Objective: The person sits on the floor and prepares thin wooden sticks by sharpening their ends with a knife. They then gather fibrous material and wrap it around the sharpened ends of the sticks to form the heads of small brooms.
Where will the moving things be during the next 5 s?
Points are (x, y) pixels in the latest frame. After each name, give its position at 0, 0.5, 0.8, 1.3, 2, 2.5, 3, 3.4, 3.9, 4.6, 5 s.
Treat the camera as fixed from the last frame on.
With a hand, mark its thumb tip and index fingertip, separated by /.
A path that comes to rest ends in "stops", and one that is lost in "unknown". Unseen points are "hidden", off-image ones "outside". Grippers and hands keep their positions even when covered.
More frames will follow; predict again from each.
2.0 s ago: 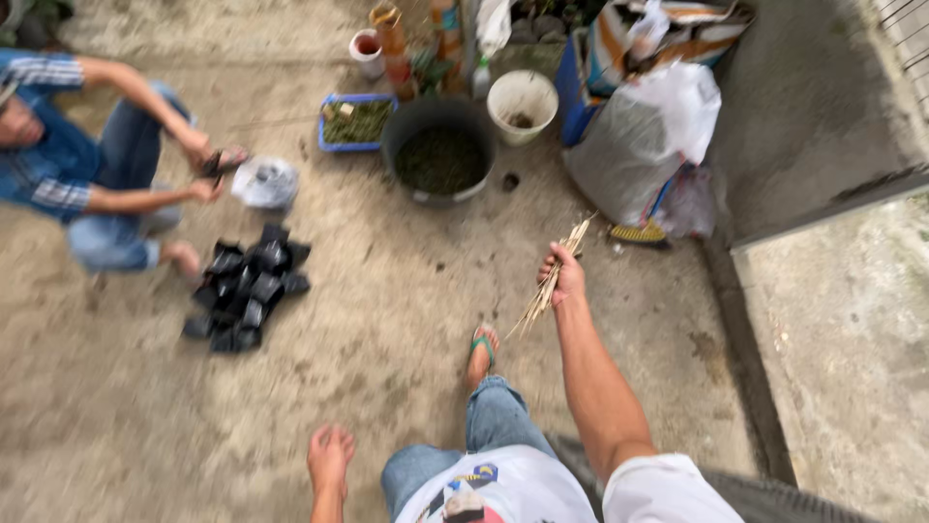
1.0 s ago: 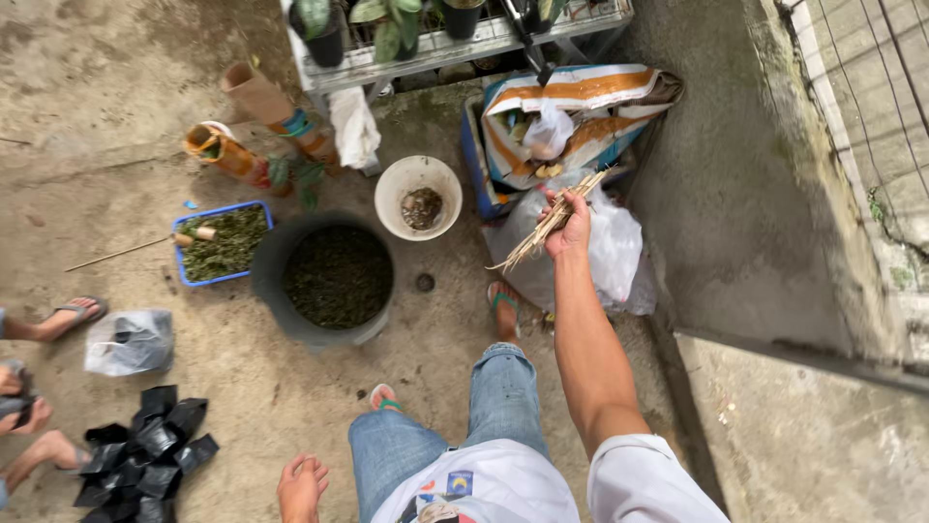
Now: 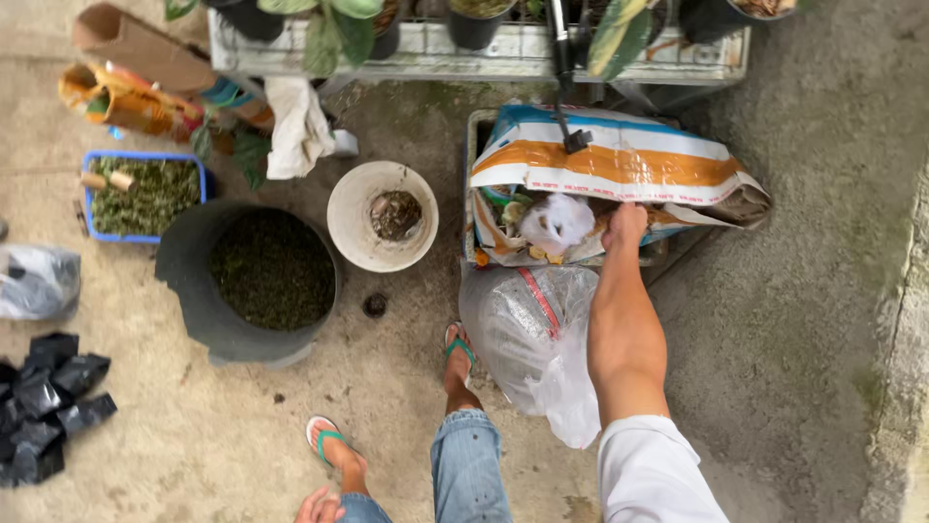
left hand: (346, 461)/(332, 452) (337, 471)/(327, 463) (359, 462)/(352, 455) (394, 432)/(400, 419) outside outside outside outside outside outside outside
right hand: (630, 180)/(618, 186) (657, 262)/(661, 260) (663, 270)/(657, 267) (411, 361)/(406, 352) outside outside outside outside outside outside outside

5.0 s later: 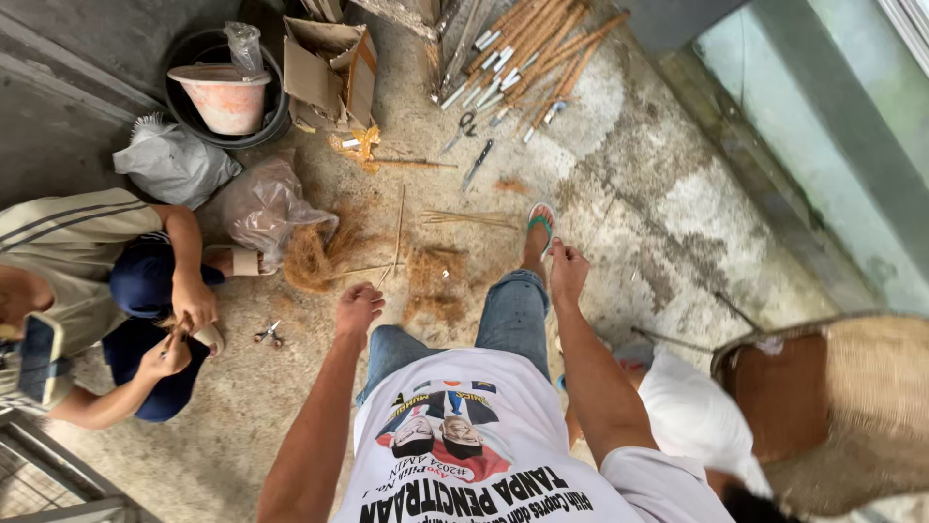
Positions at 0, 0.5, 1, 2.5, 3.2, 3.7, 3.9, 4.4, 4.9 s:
narrow strand of brown coconut fiber: (511, 185) (511, 185) (511, 185) (489, 205) (513, 244) (501, 235) (506, 241) (488, 232) (506, 236)
left hand: (370, 286)/(372, 284) (521, 188)/(520, 189) (555, 201)/(554, 200) (491, 223)/(488, 223) (506, 270)/(488, 275) (506, 248)/(482, 256) (509, 255)/(486, 262) (493, 230)/(484, 234) (498, 253)/(487, 265)
right hand: (557, 239)/(548, 252) (578, 109)/(582, 116) (574, 117)/(566, 120) (493, 207)/(487, 211) (517, 238)/(507, 252) (498, 229)/(478, 248) (508, 231)/(489, 249) (470, 226)/(455, 244) (500, 239)/(500, 247)

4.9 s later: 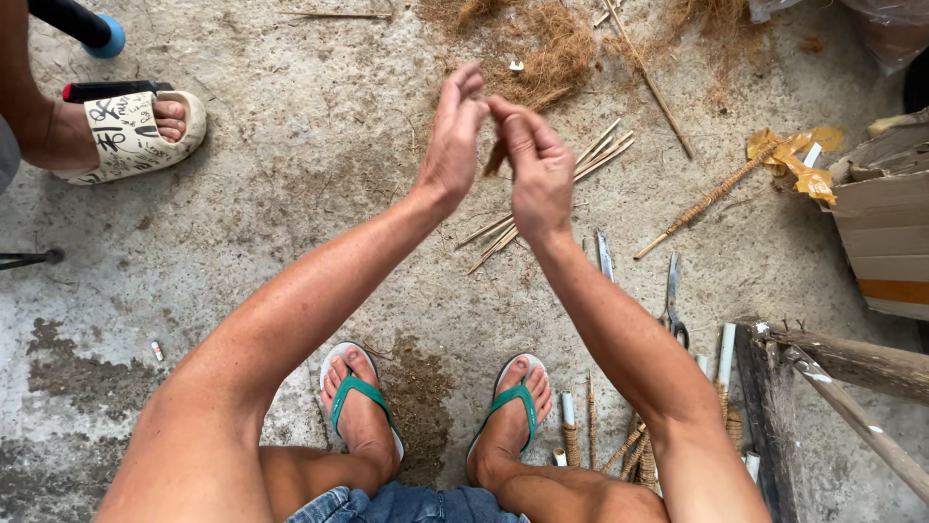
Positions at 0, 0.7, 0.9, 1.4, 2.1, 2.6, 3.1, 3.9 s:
narrow strand of brown coconut fiber: (498, 150) (546, 156) (514, 138) (472, 139) (538, 126) (472, 138) (547, 146) (509, 146)
left hand: (482, 99)/(471, 65) (541, 171)/(551, 148) (522, 125)/(527, 103) (448, 73)/(451, 62) (535, 159)/(542, 138) (461, 89)/(448, 60) (541, 167)/(551, 147) (513, 151)/(508, 120)
right hand: (514, 122)/(494, 109) (636, 92)/(608, 47) (553, 100)/(531, 84) (482, 162)/(467, 126) (622, 102)/(575, 67) (492, 158)/(473, 121) (618, 105)/(590, 68) (581, 115)/(549, 72)

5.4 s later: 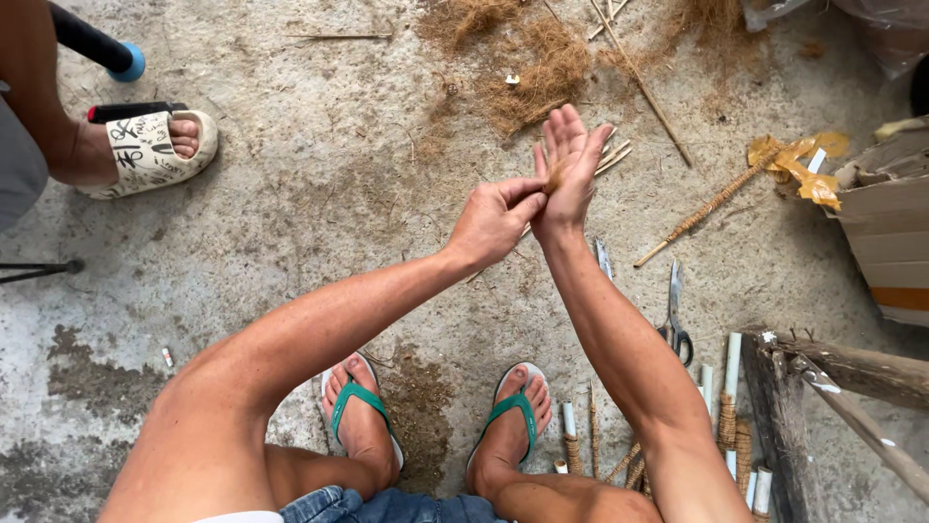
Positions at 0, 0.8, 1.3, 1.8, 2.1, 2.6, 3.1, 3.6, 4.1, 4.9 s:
bundle of thin wooden sticks: (599, 166) (599, 166) (599, 166) (599, 166) (599, 166) (599, 166) (599, 166) (513, 191) (507, 198) (533, 195)
narrow strand of brown coconut fiber: (550, 183) (493, 166) (524, 177) (457, 157) (418, 151) (412, 161) stops
left hand: (540, 197)/(547, 180) (475, 144)/(474, 134) (514, 192)/(520, 179) (459, 167)/(452, 163) (424, 157)/(412, 152) (426, 188)/(405, 163) (453, 202)/(448, 183) (464, 229)/(462, 213) (463, 221)/(461, 206) (426, 206)/(425, 192)
right hand: (609, 133)/(568, 106) (518, 163)/(488, 146) (570, 144)/(530, 132) (509, 172)/(500, 165) (533, 183)/(526, 180) (538, 185)/(531, 182) (541, 200)/(539, 199) (534, 198)/(568, 194) (534, 208)/(571, 208) (549, 210)/(572, 209)

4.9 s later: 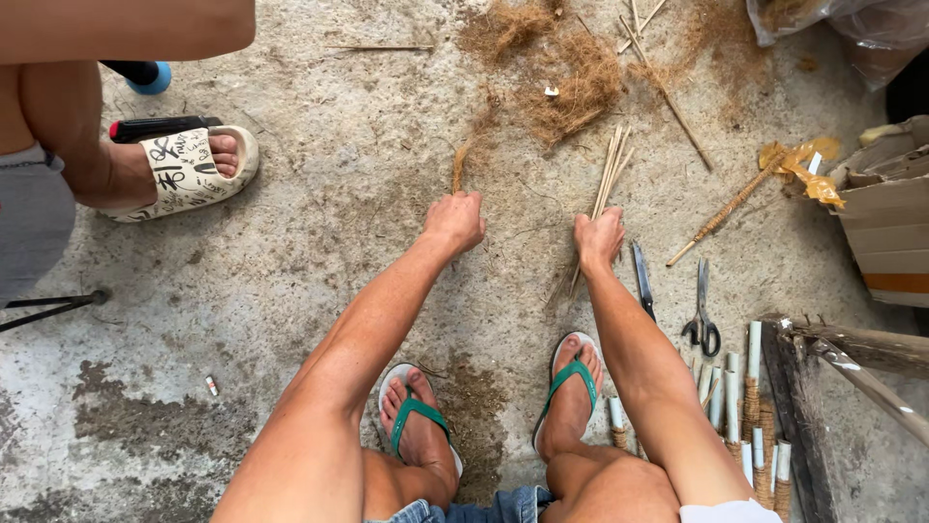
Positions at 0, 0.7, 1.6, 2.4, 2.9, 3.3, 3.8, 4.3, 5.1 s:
bundle of thin wooden sticks: (599, 208) (620, 188) (465, 122) (429, 108) (417, 109) stops
small tuft of brown coconut fiber: hidden hidden hidden hidden hidden (612, 87) (638, 102) (617, 145) (573, 148)
left hand: (478, 219)/(472, 206) (459, 229)/(456, 221) (451, 145)/(466, 173) (438, 131)/(421, 144) (405, 165)/(400, 164) (406, 161)/(392, 130) (485, 166)/(478, 137) (559, 193)/(554, 189) (589, 153)/(580, 158)
right hand: (585, 216)/(605, 214) (599, 190)/(603, 194) (448, 126)/(446, 129) (554, 121)/(547, 117) (608, 91)/(618, 78) (610, 80)/(612, 73) (645, 101)/(653, 84) (616, 144)/(634, 126) (609, 158)/(625, 134)

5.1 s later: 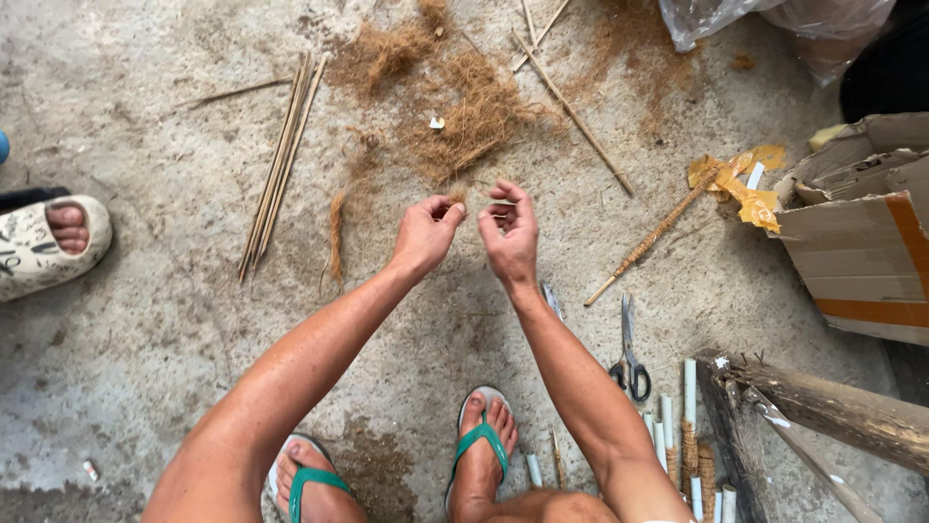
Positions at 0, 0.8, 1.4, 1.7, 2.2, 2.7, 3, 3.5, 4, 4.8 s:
large loose clump of coconut fiber: hidden outside outside outside (647, 76) (671, 125) (645, 171) (591, 177) (510, 153) (517, 155)
left hand: (461, 206)/(459, 208) (532, 264)/(531, 211) (531, 264)/(533, 214) (530, 264)/(532, 214) (520, 260)/(528, 208) (526, 182)/(511, 142) (529, 216)/(509, 161) (540, 210)/(524, 156) (479, 163)/(486, 164) (486, 153)/(484, 170)
right hand: (483, 212)/(497, 184) outside outside outside (639, 112)/(646, 107) (679, 175)/(694, 160) (676, 210)/(699, 180) (653, 222)/(651, 204) (666, 199)/(656, 206) (552, 200)/(600, 150)

